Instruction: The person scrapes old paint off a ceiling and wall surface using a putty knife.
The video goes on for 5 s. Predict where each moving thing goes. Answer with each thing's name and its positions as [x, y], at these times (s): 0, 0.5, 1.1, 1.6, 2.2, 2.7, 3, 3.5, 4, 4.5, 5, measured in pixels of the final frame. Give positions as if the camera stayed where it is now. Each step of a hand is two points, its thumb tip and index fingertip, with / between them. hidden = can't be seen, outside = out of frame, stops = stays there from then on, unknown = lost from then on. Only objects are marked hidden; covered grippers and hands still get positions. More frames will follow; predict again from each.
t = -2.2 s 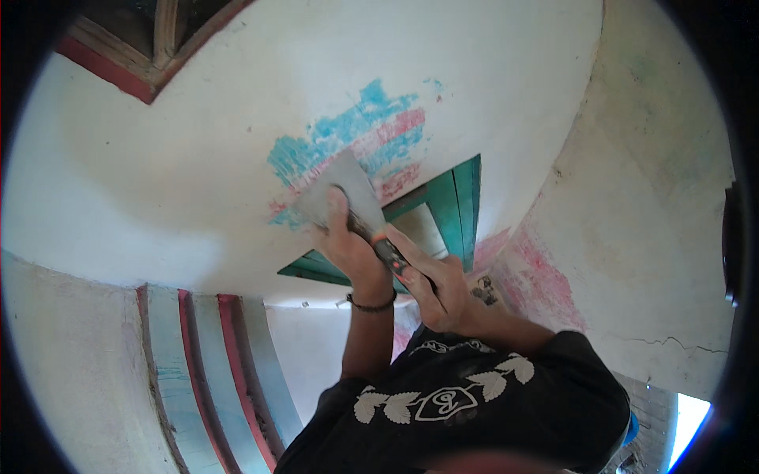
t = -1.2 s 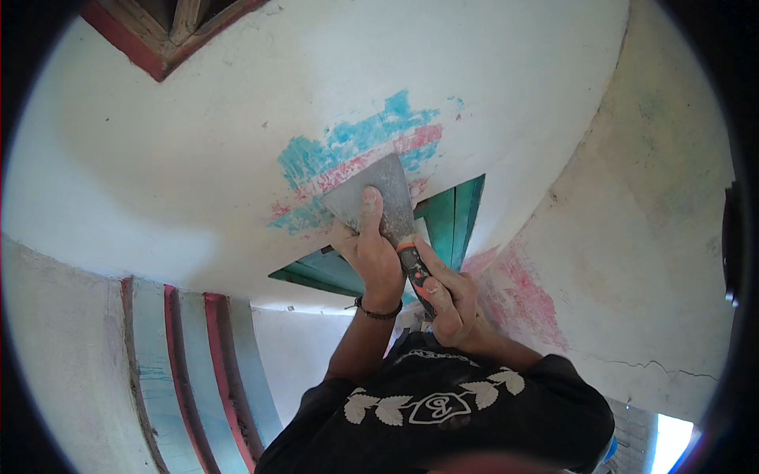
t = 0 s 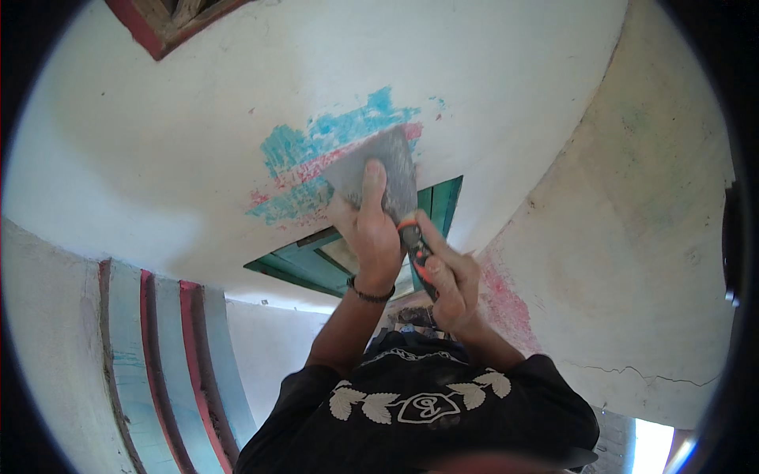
putty knife with black and orange handle: [401, 206] [403, 182] [505, 278] [502, 204] [465, 216] [449, 246] [443, 251] [404, 261] [420, 226] [409, 222] [425, 225]
left hand: [374, 163]/[380, 153] [371, 134]/[384, 122] [444, 274]/[448, 277] [430, 274]/[429, 265] [404, 273]/[404, 267] [426, 271]/[401, 249] [429, 263]/[419, 246] [270, 213]/[239, 191] [280, 218]/[250, 187] [287, 215]/[248, 187] [286, 213]/[249, 188]
right hand: [435, 253]/[422, 212] [440, 240]/[425, 195] [515, 298]/[517, 281] [494, 246]/[512, 223] [465, 256]/[478, 231] [486, 268]/[506, 258] [445, 253]/[467, 233] [457, 315]/[477, 264] [417, 224]/[427, 232] [452, 281]/[460, 259] [463, 282]/[473, 266]

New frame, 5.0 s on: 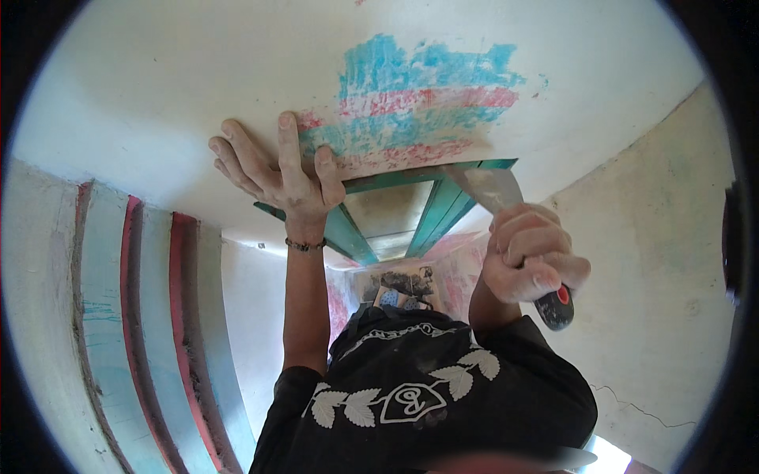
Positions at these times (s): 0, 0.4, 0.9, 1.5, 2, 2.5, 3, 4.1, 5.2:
putty knife with black and orange handle: [506, 204] [488, 196] [489, 192] [484, 195] [482, 191] [499, 193] [498, 199] [546, 242] [500, 189]
left hand: [326, 149]/[287, 109] [321, 154]/[283, 115] [322, 150]/[284, 112] [319, 155]/[281, 117] [322, 151]/[281, 111] [323, 152]/[279, 114] [322, 150]/[286, 114] [462, 220]/[456, 176] [467, 165]/[487, 164]
right hand: [540, 277]/[544, 261] [492, 190]/[496, 195] [488, 203]/[496, 211] [485, 196]/[487, 192] [488, 186]/[471, 198] [486, 209]/[493, 211] [538, 250]/[511, 246] [582, 275]/[596, 256] [510, 221]/[522, 191]

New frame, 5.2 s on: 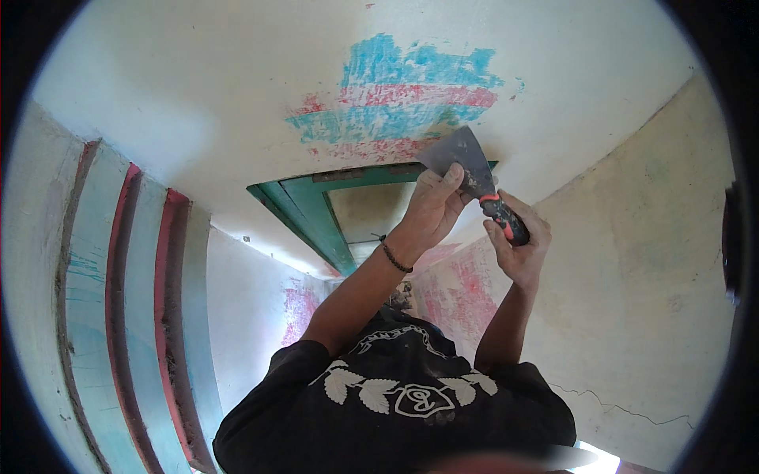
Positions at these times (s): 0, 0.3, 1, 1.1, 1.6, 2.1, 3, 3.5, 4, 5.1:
putty knife with black and orange handle: [482, 188] [449, 179] [446, 191] [456, 194] [449, 195] [451, 197] [448, 195] [411, 196] [419, 197] [427, 201]
left hand: [452, 164]/[470, 165] [414, 165]/[436, 163] [411, 169]/[435, 171] [415, 168]/[439, 171] [412, 169]/[433, 169] [415, 168]/[440, 177] [406, 170]/[427, 174] [376, 174]/[394, 173] stops
right hand: [490, 220]/[502, 191] [474, 211]/[471, 178] [466, 223]/[471, 195] [467, 225]/[472, 197] [463, 227]/[469, 200] [468, 228]/[474, 203] [460, 224]/[465, 201] [437, 228]/[437, 206] [445, 225]/[447, 205] [441, 230]/[445, 208]

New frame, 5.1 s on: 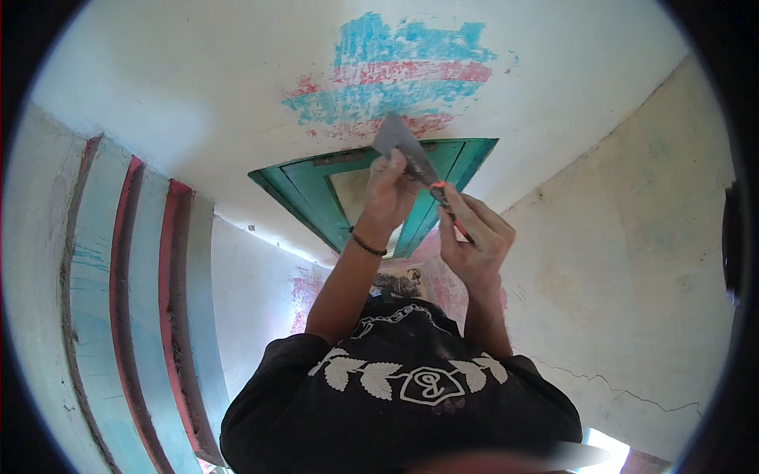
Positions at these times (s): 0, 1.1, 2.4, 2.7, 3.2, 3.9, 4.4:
putty knife with black and orange handle: [429, 178] [444, 174] [444, 176] [442, 178] [431, 174] stops
left hand: [382, 154]/[397, 151] [401, 144]/[422, 150] [402, 146]/[422, 153] [400, 148]/[418, 159] [391, 148]/[413, 152] [391, 148]/[411, 145] [395, 147]/[414, 145]
right hand: [445, 206]/[447, 183] [463, 207]/[468, 184] [461, 205]/[464, 184] [458, 204]/[462, 183] stops

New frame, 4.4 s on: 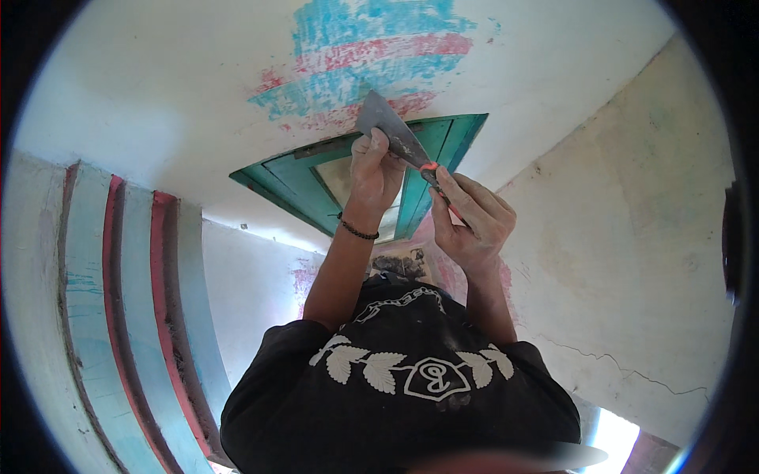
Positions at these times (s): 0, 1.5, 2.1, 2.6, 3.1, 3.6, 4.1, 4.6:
putty knife with black and orange handle: [420, 159] [390, 159] [381, 163] [421, 158] [390, 154] [406, 170] [403, 174] [400, 176]
left hand: [375, 133]/[395, 129] [341, 141]/[359, 134] [335, 147]/[355, 141] [367, 139]/[387, 138] [345, 146]/[367, 142] [365, 158]/[386, 158] [365, 165]/[383, 161] [351, 165]/[356, 161]
right hand: [443, 191]/[445, 167] [418, 184]/[412, 166] [414, 190]/[401, 167] [438, 185]/[434, 162] [424, 177]/[414, 154] [429, 188]/[418, 167] stops

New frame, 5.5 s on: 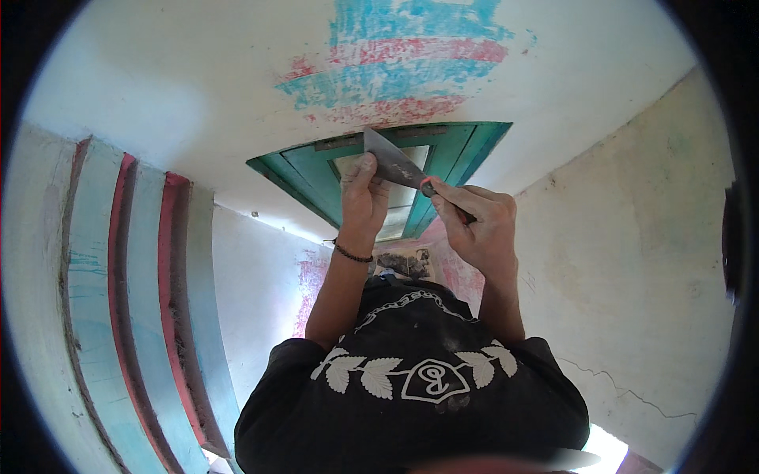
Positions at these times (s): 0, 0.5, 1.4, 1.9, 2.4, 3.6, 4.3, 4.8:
putty knife with black and orange handle: [417, 179] [435, 184] [384, 183] [376, 183] [376, 189] [378, 181] [375, 188] [378, 190]
left hand: [372, 161]/[377, 152] [384, 160]/[391, 159] [377, 141]/[385, 144] [372, 141]/[381, 143] stops
right hand: [446, 196]/[440, 178] [459, 202]/[456, 184] [389, 218]/[394, 180] [382, 217]/[386, 180] [383, 219]/[392, 183] stops

